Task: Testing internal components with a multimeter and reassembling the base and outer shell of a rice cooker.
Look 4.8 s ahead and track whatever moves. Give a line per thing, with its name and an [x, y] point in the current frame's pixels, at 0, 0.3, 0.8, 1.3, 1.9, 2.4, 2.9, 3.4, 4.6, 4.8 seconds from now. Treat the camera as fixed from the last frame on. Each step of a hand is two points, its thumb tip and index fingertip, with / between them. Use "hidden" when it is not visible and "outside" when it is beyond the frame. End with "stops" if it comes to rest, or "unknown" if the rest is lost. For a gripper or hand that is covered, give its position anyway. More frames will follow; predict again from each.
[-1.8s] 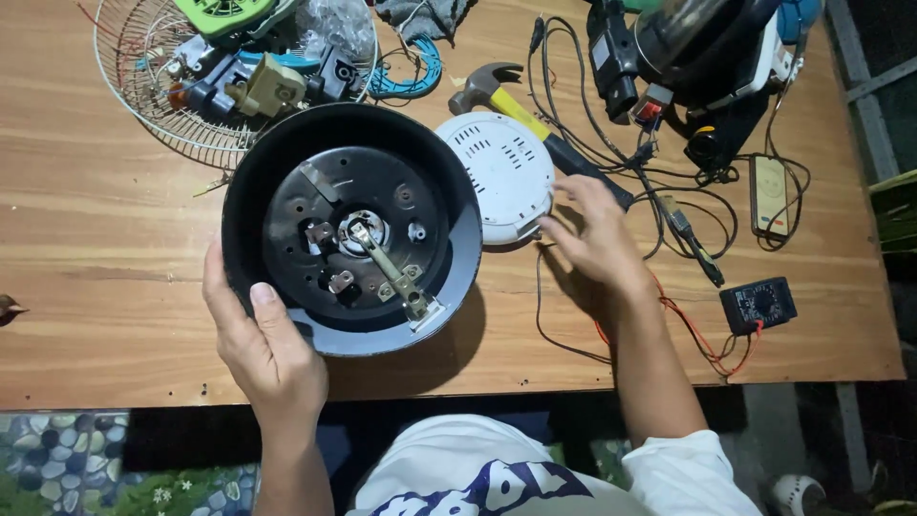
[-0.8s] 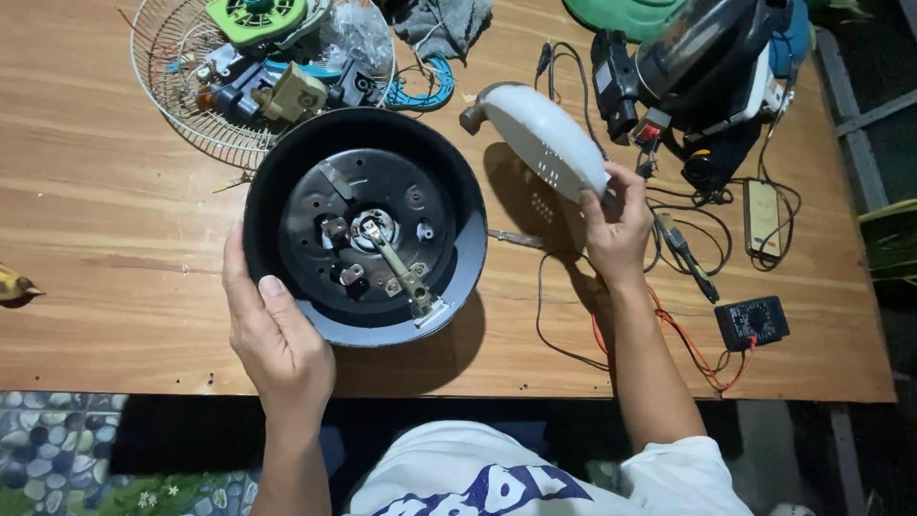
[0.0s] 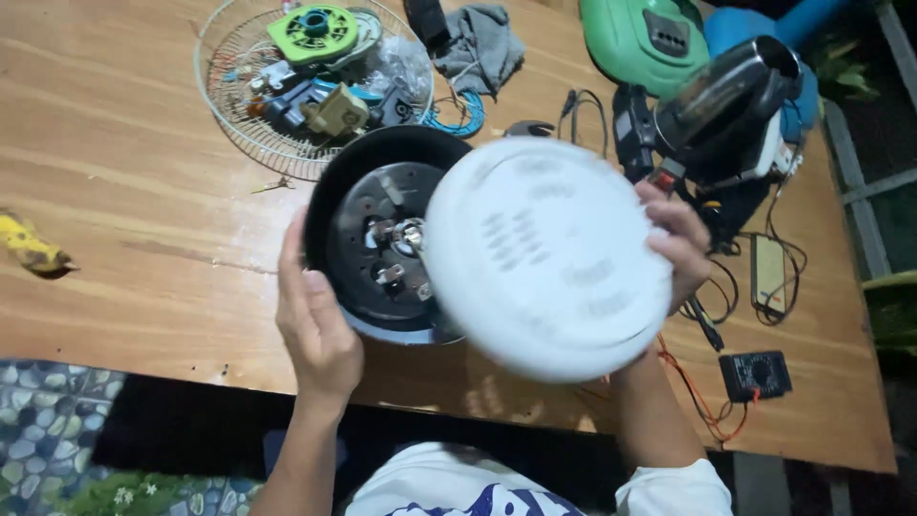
grey rice cooker body: [375, 234] [349, 167] [339, 187] [333, 248] [358, 241] [379, 229] [376, 245] [384, 250] [388, 238] [389, 235]
white vented base cover: [547, 258] [439, 253] [448, 262] [449, 229] [436, 185] [421, 133] [399, 134] [391, 133] [382, 120] [381, 118]
left hand: [301, 275]/[294, 214] [296, 273]/[295, 210] [298, 276]/[306, 210] [268, 233]/[311, 186] [291, 216]/[314, 209] [287, 205]/[297, 198] [271, 174]/[275, 126] [240, 161]/[266, 103] [230, 127]/[265, 85] [230, 124]/[267, 86]
right hand: [616, 253]/[649, 241] [484, 282]/[517, 254] [482, 383]/[502, 246] [486, 327]/[511, 226] [466, 281]/[511, 207] [466, 189]/[502, 146] [477, 160]/[492, 123] [478, 120]/[483, 96] [463, 81]/[458, 85] [463, 75]/[482, 108]

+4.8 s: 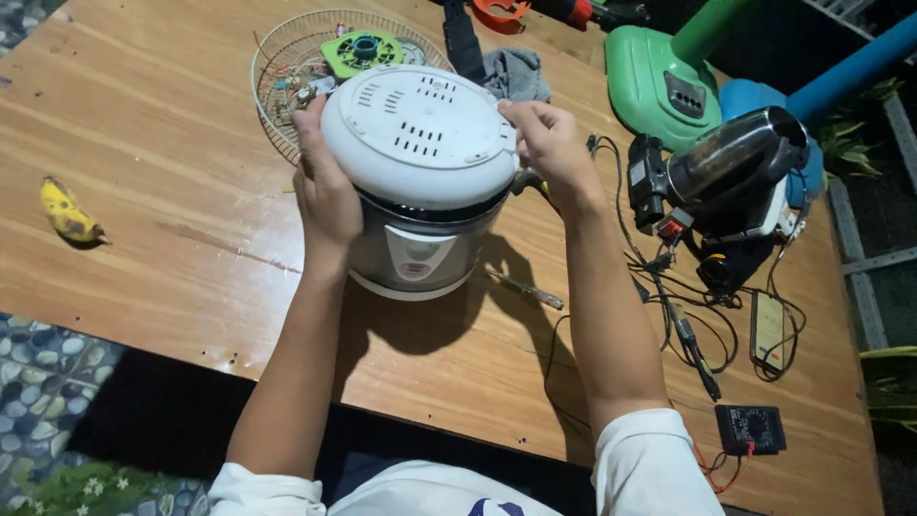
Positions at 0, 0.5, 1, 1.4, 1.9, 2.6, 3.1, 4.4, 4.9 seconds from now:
grey rice cooker body: [415, 241] [416, 247] [401, 261] [417, 269] [398, 270] [387, 262] [379, 239] [417, 255] [410, 278]
white vented base cover: [420, 135] [423, 140] [426, 155] [435, 160] [415, 163] [362, 158] [372, 131] [462, 172] [467, 209]
left hand: [295, 120]/[324, 93] [294, 117]/[337, 89] [232, 79]/[285, 66] [303, 163]/[333, 128] [224, 131]/[261, 97] [204, 203]/[201, 151] [246, 150]/[256, 118] [322, 191]/[356, 186] [358, 233]/[361, 199]
right hand: [501, 105]/[514, 136] [508, 103]/[465, 97] [534, 158]/[521, 158] [544, 152]/[517, 128] [548, 173]/[520, 160] [491, 186]/[467, 156] [502, 130]/[483, 92] [491, 149]/[461, 129] [486, 245]/[468, 161]

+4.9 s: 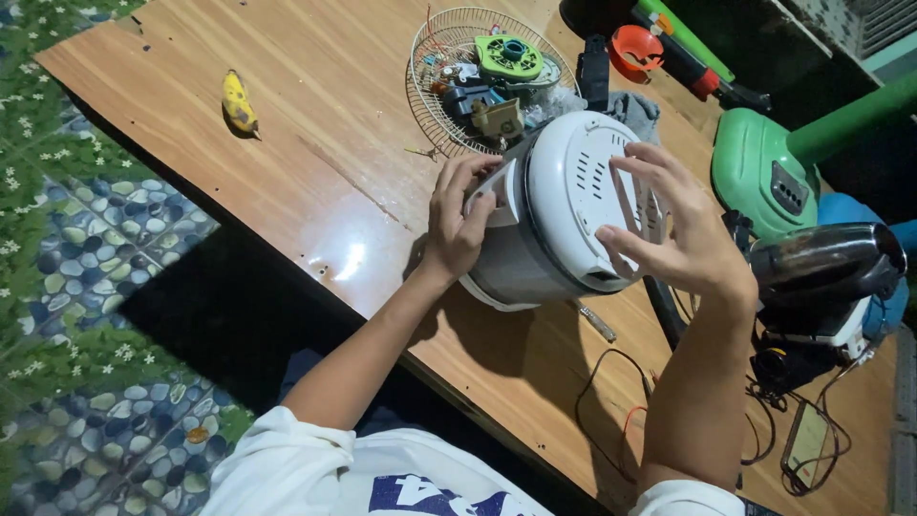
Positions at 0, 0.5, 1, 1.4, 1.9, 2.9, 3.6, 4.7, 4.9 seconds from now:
grey rice cooker body: [516, 244] [522, 238] [531, 253] [547, 268] [549, 268] [555, 295] [537, 238] [547, 250] [549, 255]
white vented base cover: [595, 198] [605, 209] [635, 250] [650, 278] [595, 353] [555, 391] [616, 291] [644, 278] [644, 274]
left hand: [490, 188]/[500, 162] [503, 231]/[506, 180] [468, 186]/[476, 198] [483, 203]/[483, 205] [491, 206]/[518, 206] [528, 193]/[529, 230] [582, 164]/[558, 188] [566, 154]/[546, 193] [558, 155]/[545, 191]
right hand: [601, 235]/[611, 157] [650, 200]/[670, 160] [691, 242]/[690, 209] [708, 272]/[726, 236] [675, 369]/[714, 340] [639, 412]/[659, 386] [704, 271]/[704, 230] [711, 226]/[692, 185] [678, 255]/[710, 202]

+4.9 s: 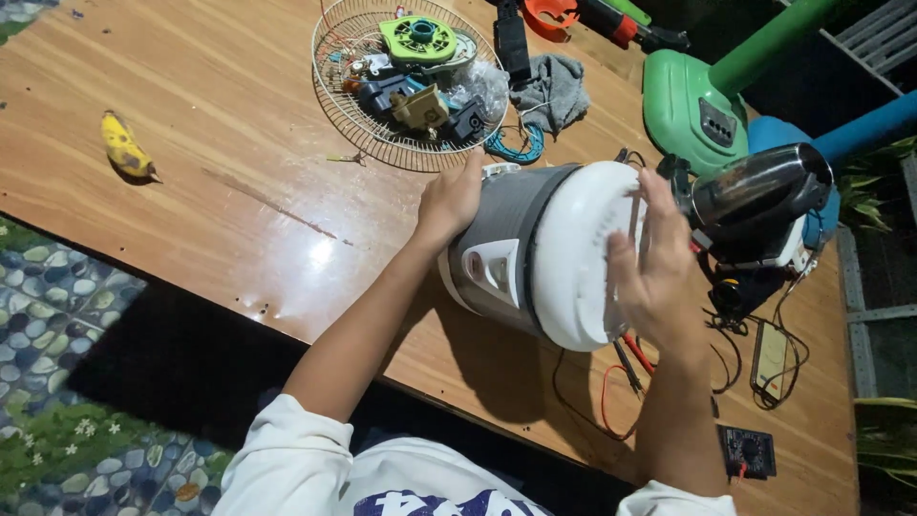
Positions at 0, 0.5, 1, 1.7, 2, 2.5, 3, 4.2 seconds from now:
grey rice cooker body: [499, 247] [510, 240] [511, 247] [519, 248] [531, 243] [522, 249] [513, 240] [530, 290]
white vented base cover: [590, 255] [603, 237] [590, 196] [589, 180] [588, 181] [592, 193] [616, 255] [608, 348]
left hand: [485, 145]/[483, 181] [491, 147]/[491, 156] [527, 170]/[535, 119] [539, 154]/[542, 95] [529, 162]/[519, 112] [493, 174]/[495, 122] [424, 136]/[437, 148] [454, 236]/[470, 216]
right hand: [619, 231]/[641, 170] [638, 220]/[653, 186] [645, 210]/[651, 183] [646, 173]/[648, 147] [647, 182]/[659, 158] [651, 187]/[649, 156] [665, 235]/[666, 191] [679, 315]/[713, 254]

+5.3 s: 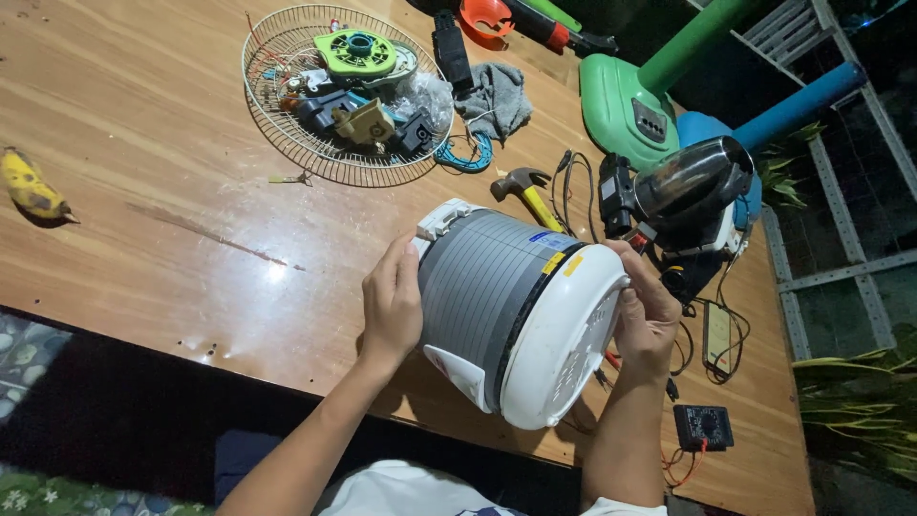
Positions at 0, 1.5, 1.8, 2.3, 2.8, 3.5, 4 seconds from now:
grey rice cooker body: [484, 298] [482, 298] [486, 300] [481, 279] [476, 271] [462, 266] [489, 265]
white vented base cover: [567, 337] [566, 336] [570, 335] [560, 333] [550, 331] [539, 332] [548, 342]
left hand: [413, 245]/[424, 229] [407, 255]/[421, 233] [416, 259]/[421, 231] [555, 358]/[503, 239] [533, 373]/[509, 249] [518, 373]/[500, 251] [507, 354]/[512, 262]
right hand: [626, 291]/[630, 255] [613, 294]/[614, 255] [617, 293]/[620, 253] [609, 299]/[615, 256] [593, 288]/[576, 241] [577, 301]/[547, 241] [600, 312]/[590, 258]

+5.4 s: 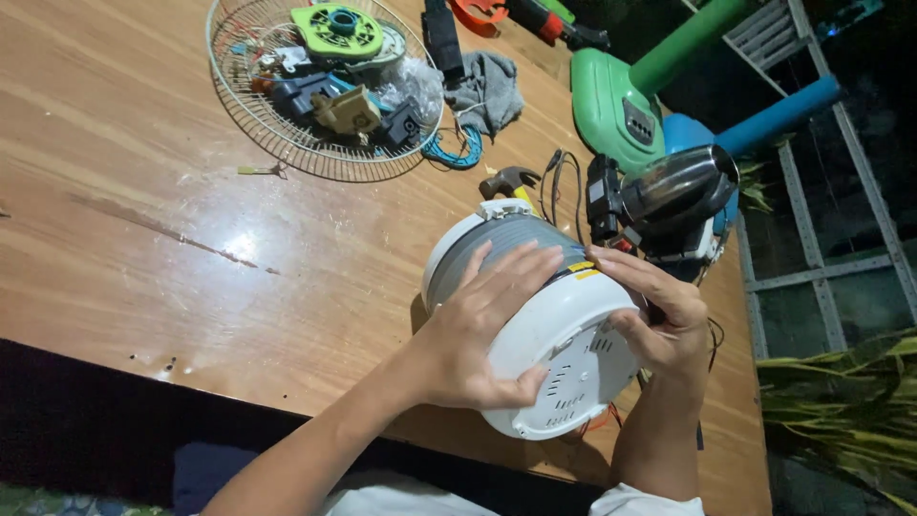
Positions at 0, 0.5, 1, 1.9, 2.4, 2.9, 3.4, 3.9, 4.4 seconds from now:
grey rice cooker body: [502, 265] [478, 254] [481, 324] [511, 324] [518, 322] [507, 332] [502, 285] [571, 331] [537, 314]
white vented base cover: [566, 355] [567, 300] [538, 248] [539, 229] [541, 226] [558, 242] [589, 291] [649, 362] [622, 362]
left hand: [540, 376]/[559, 260] [532, 328]/[490, 248] [460, 230]/[449, 195] [485, 232]/[500, 185] [482, 230]/[461, 166] [503, 224]/[487, 165] [567, 309]/[487, 221] [623, 382]/[589, 263] [631, 399]/[581, 277]
right hand: [612, 319]/[604, 265] [613, 242]/[606, 213] [569, 183]/[561, 171] [601, 220]/[579, 198] [620, 235]/[597, 194] [639, 221]/[635, 187] [623, 276]/[610, 215] [684, 347]/[691, 299] [617, 300]/[593, 267]

